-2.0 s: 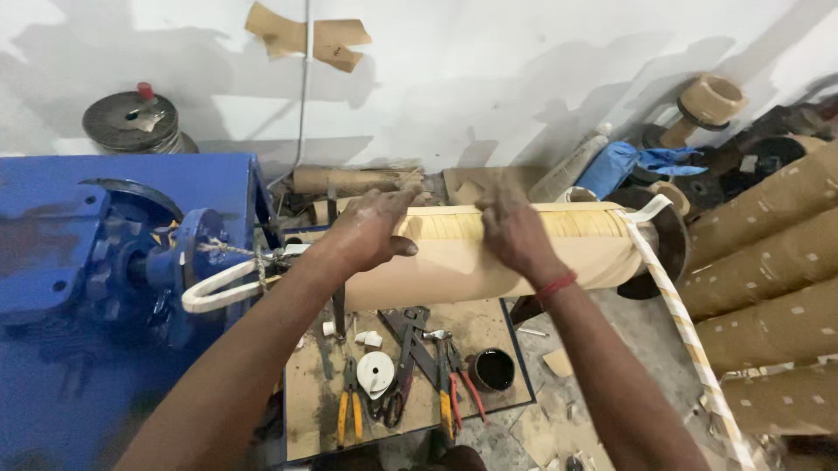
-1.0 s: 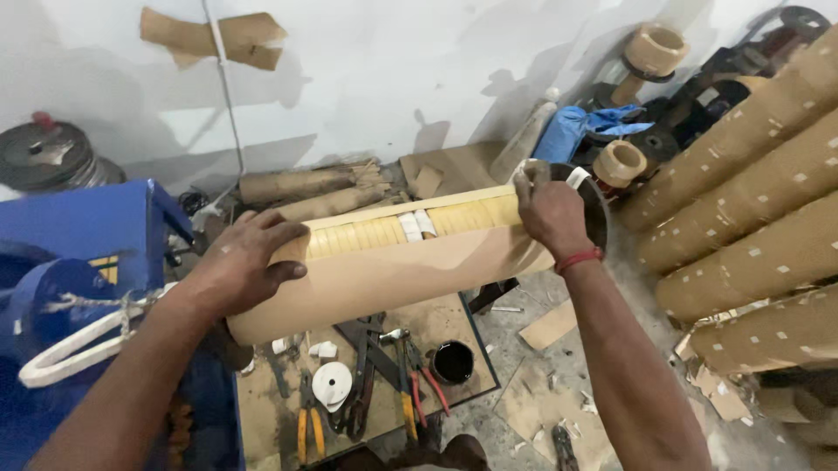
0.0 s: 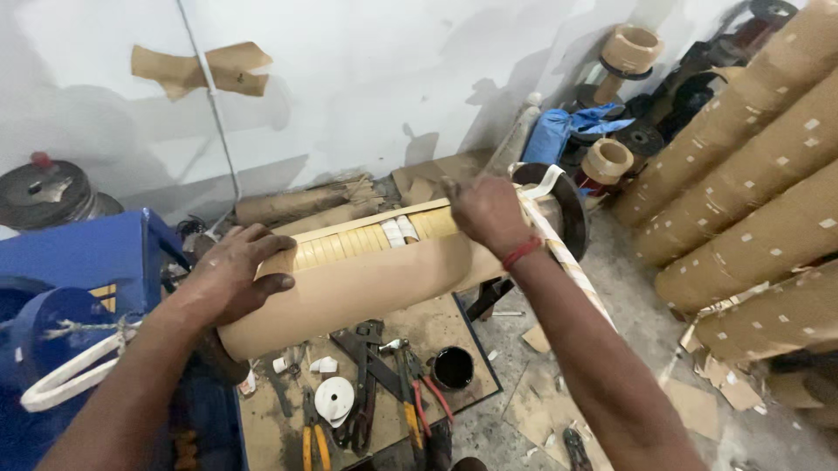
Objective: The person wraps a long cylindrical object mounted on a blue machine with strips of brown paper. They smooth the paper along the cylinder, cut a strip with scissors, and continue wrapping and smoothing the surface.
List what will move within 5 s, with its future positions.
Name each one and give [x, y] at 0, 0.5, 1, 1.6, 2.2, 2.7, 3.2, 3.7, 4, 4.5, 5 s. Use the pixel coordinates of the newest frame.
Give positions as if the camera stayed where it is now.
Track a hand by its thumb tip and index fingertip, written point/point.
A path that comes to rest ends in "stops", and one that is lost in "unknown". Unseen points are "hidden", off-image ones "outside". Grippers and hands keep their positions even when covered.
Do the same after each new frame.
brown paper sheet: [386, 280] [385, 281] [384, 280] [399, 271] [387, 282] [389, 285] [383, 284] [406, 275] [387, 279] [389, 282] [402, 271]
left hand: [291, 282]/[289, 242] [298, 281]/[297, 242] [296, 275]/[297, 246] [302, 265]/[291, 243] [304, 252]/[292, 254] [302, 252]/[289, 255] [301, 252]/[288, 255] [293, 259]/[284, 251] [298, 256]/[289, 256] [304, 255]/[292, 254] [297, 257]/[289, 248]
right hand: [439, 195]/[457, 198] [428, 212]/[435, 204] [433, 209]/[444, 185] [323, 253]/[310, 199] [454, 202]/[459, 195] [471, 194]/[475, 184] [487, 196]/[500, 194] [321, 259]/[319, 212] [498, 192]/[512, 177] [429, 231]/[429, 205] [316, 250]/[308, 208]

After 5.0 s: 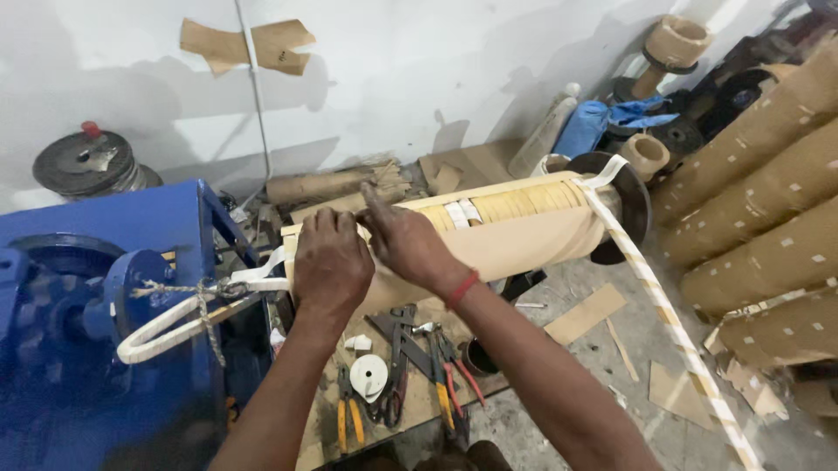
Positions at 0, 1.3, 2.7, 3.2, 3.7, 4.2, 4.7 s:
brown paper sheet: [458, 253] [472, 249] [482, 249] [444, 260] [454, 272] stops
left hand: [359, 233]/[351, 224] [366, 220]/[345, 226] [373, 297]/[339, 238] [371, 295]/[341, 260] [365, 312]/[342, 289] [360, 324]/[337, 301] [369, 318]/[351, 301]
right hand: [375, 228]/[368, 186] [387, 222]/[380, 188] [406, 264]/[389, 210] [444, 275]/[457, 233] [486, 412]/[494, 362] [476, 406]/[491, 371] [522, 330]/[512, 321]

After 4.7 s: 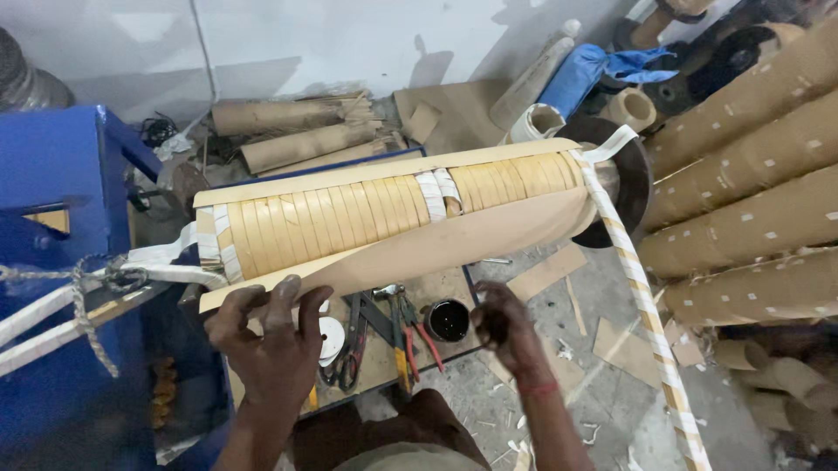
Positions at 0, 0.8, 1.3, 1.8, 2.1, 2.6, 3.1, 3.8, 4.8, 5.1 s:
brown paper sheet: [419, 249] [420, 246] [365, 266] [391, 280] [405, 254] [416, 240] [415, 239] [410, 237] [397, 238] [408, 238]
left hand: [319, 297]/[294, 283] [336, 277]/[319, 263] [327, 276]/[323, 257] [334, 273]/[317, 246] [337, 272]/[315, 245] [340, 272]/[308, 238] [341, 279]/[312, 246] [340, 276]/[310, 245] [343, 271]/[318, 239] [337, 277]/[325, 253]
right hand: [489, 303]/[479, 292] [500, 206]/[489, 210] [342, 247]/[336, 235] [268, 271]/[242, 261] [317, 225]/[307, 213] [521, 195]/[501, 202] [532, 240]/[577, 188] [513, 229]/[511, 184] [256, 196]/[230, 183] [494, 229]/[525, 204]

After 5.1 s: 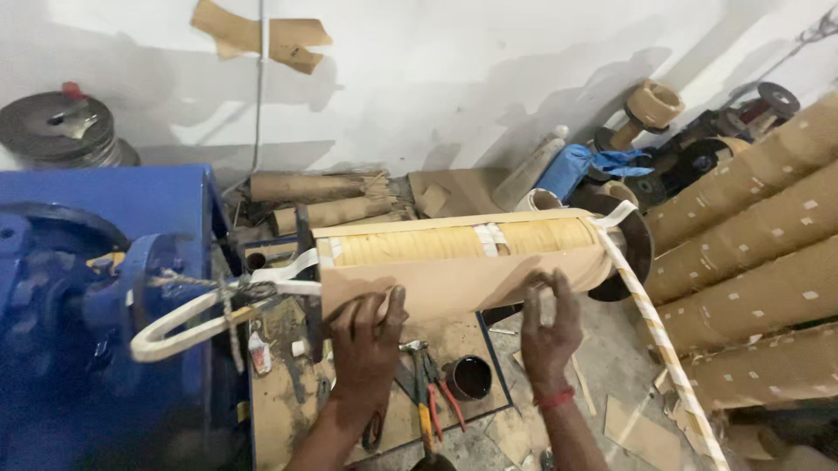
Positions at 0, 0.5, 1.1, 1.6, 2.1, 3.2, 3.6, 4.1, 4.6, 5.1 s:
brown paper sheet: [465, 284] [455, 291] [457, 283] [454, 284] [463, 279] [449, 278] [479, 283] stops
left hand: [402, 316]/[402, 291] [398, 330]/[407, 300] [405, 303]/[395, 272] [400, 300]/[388, 269] [415, 290]/[399, 257] [425, 295]/[416, 258] [405, 285]/[355, 229] [400, 290]/[381, 252] [409, 292]/[394, 238] [395, 290]/[371, 255]
right hand: [533, 281]/[558, 261] [499, 296]/[521, 271] [529, 277]/[555, 250] [546, 268]/[583, 243] [519, 245]/[581, 227] [463, 291]/[477, 259] [426, 289]/[441, 250] [423, 282]/[424, 251] [420, 287]/[429, 250] [407, 282]/[408, 246]

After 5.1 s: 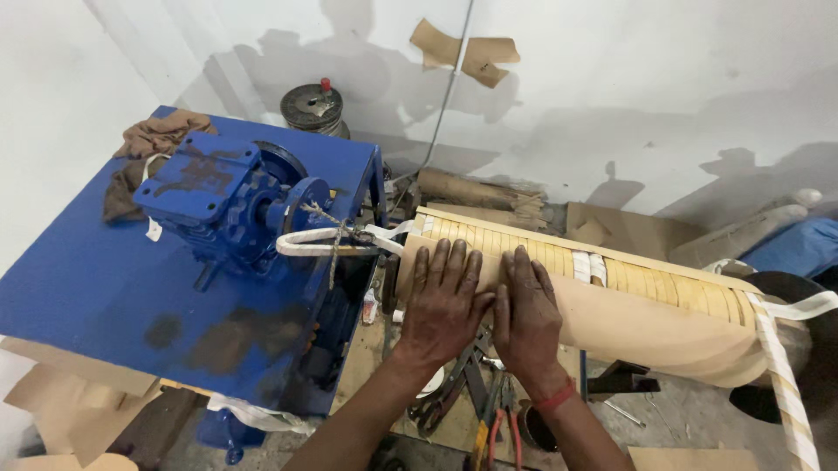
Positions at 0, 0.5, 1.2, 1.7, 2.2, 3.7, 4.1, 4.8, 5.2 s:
brown paper sheet: [576, 313] [576, 312] [575, 315] [557, 312] [556, 313] [569, 310] [574, 310] [569, 309] [566, 307]
left hand: [484, 293]/[473, 252] [475, 298]/[471, 252] [486, 291]/[470, 252] [487, 294]/[464, 257] [484, 294]/[460, 257] [484, 283]/[476, 250] [552, 298]/[540, 261] [527, 290]/[494, 229] [547, 302]/[509, 242]
right hand: [496, 289]/[507, 254] [478, 297]/[500, 255] [504, 312]/[533, 274] [593, 333]/[634, 300] [620, 328]/[661, 304] [510, 308]/[548, 273] [615, 313]/[645, 288] [613, 317]/[641, 289] [603, 318]/[636, 291]

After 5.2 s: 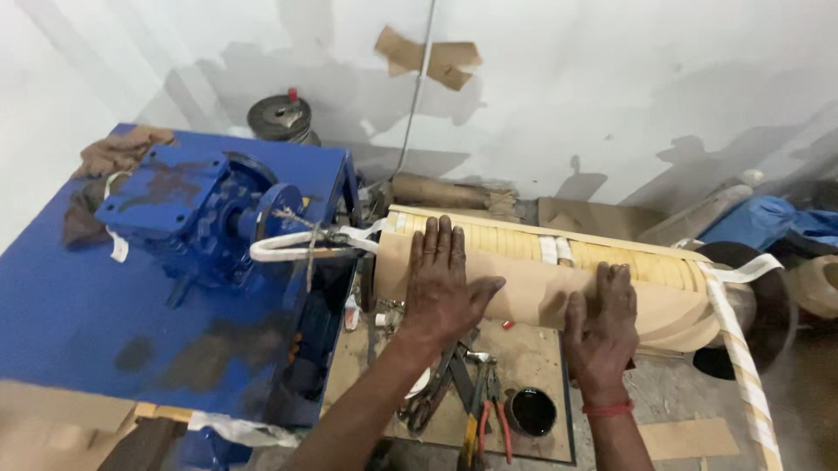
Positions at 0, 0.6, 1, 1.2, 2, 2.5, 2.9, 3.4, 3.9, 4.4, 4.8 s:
brown paper sheet: [537, 292] [529, 293] [525, 295] [516, 295] [525, 294] [538, 296] [567, 296] [532, 289] [547, 288] [549, 290] [544, 278]
left hand: [519, 289]/[480, 236] [485, 284]/[447, 229] [482, 286]/[443, 226] [479, 286]/[443, 225] [478, 279]/[443, 219] [527, 301]/[509, 249] [564, 312]/[539, 242] [539, 294]/[509, 224] [534, 283]/[496, 212] [557, 270]/[520, 204] [480, 219]/[436, 162]
right hand: [572, 300]/[599, 272] [567, 292]/[601, 255] [605, 300]/[648, 271] [562, 304]/[606, 268] [588, 303]/[638, 278] [665, 316]/[706, 297] [662, 299]/[721, 285] [678, 287]/[709, 260] [653, 295]/[640, 246] [624, 323]/[639, 300] [555, 442]/[572, 418]

